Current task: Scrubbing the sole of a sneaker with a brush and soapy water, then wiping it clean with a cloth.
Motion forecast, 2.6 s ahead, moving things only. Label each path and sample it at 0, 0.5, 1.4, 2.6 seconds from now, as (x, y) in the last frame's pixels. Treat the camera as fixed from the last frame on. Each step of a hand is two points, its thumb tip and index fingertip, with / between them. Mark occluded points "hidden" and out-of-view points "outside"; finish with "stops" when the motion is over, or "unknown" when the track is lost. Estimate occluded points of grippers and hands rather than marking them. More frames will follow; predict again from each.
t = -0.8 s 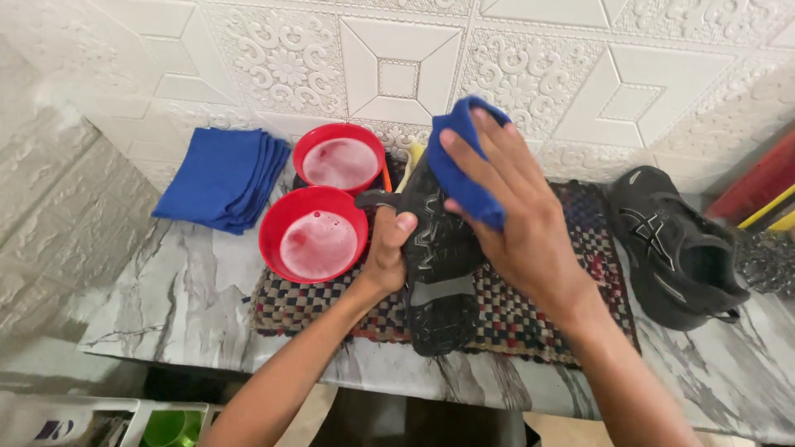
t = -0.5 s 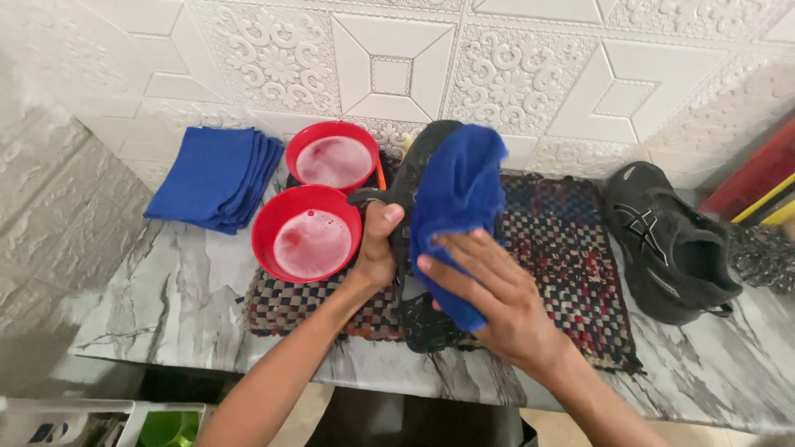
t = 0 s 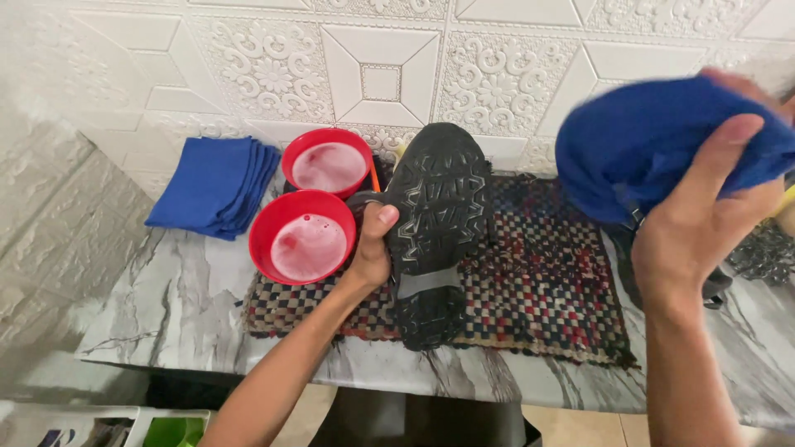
black sneaker: (435, 236) (417, 216) (420, 216) (396, 172)
blue cloth: (658, 147) (418, 258) (405, 242) (593, 233)
left hand: (395, 207)/(412, 232) (373, 187)/(406, 193) (375, 195)/(377, 169) (366, 111)/(393, 126)
right hand: (715, 124)/(687, 97) (409, 329)/(387, 299) (387, 327)/(375, 299) (663, 169)/(628, 214)

